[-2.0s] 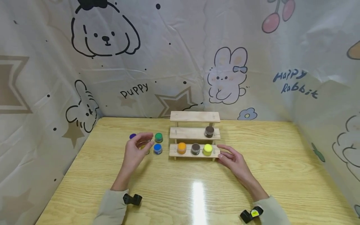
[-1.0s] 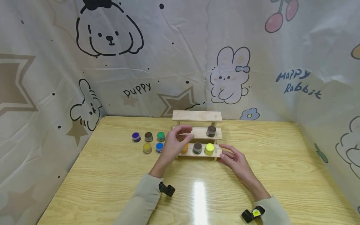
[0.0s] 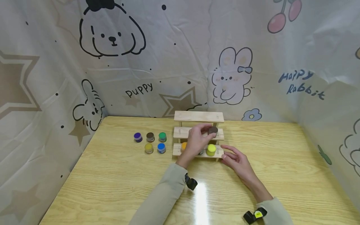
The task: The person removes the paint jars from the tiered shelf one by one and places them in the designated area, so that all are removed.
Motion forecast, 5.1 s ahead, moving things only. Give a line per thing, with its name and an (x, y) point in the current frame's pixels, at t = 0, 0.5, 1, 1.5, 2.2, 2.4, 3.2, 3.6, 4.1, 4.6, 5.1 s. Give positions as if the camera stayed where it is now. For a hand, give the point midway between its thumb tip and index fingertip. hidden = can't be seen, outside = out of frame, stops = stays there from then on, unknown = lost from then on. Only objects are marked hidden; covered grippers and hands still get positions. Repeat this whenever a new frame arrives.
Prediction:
dark brown paint jar: (213, 131) (213, 132) (207, 133) (194, 136) (175, 141) (169, 143) (143, 146) (137, 147) (136, 150) stops
left hand: (213, 129) (212, 129) (207, 130) (193, 134) (175, 139) (169, 141) (144, 143) (138, 145) (136, 147) (135, 147) (137, 141)

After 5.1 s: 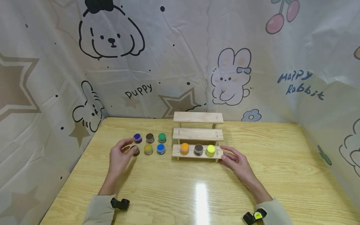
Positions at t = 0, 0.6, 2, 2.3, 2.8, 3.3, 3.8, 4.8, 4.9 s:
orange paint jar: (184, 148) (184, 148) (185, 148) (183, 149) (173, 152) (165, 155) (159, 160) stops
left hand: (137, 142) (160, 143) (185, 146) (183, 147) (174, 150) (165, 152) (159, 157) (162, 154) (163, 153)

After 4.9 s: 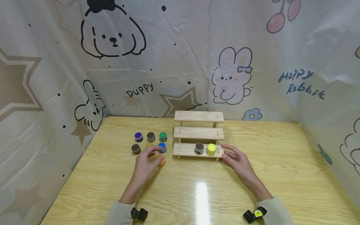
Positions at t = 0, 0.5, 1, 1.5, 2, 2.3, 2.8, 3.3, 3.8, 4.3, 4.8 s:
gray-brown paint jar: (199, 148) (199, 148) (199, 148) (199, 148) (199, 148) (198, 149) (194, 150) (178, 151) (159, 151) (148, 156) (148, 161)
left hand: (164, 152) (180, 147) (191, 146) (198, 146) (199, 146) (199, 146) (194, 148) (179, 148) (160, 149) (149, 154) (147, 158)

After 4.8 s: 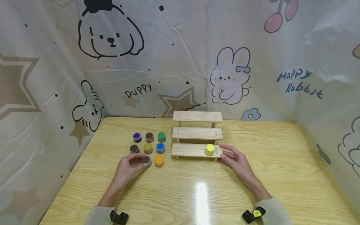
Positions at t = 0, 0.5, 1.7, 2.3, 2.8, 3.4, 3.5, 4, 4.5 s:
left hand: (146, 159) (146, 159) (169, 146) (189, 145) (202, 146) (209, 147) (209, 147) (209, 148) (203, 149)

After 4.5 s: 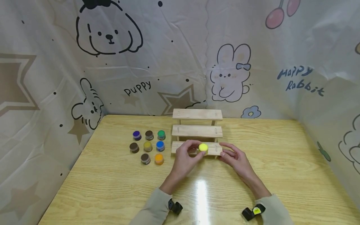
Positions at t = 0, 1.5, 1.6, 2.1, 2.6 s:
bright yellow paint jar: (203, 149) (154, 152) (149, 152) (132, 154) hidden
left hand: (203, 147) (155, 151) (150, 151) (134, 152) unknown

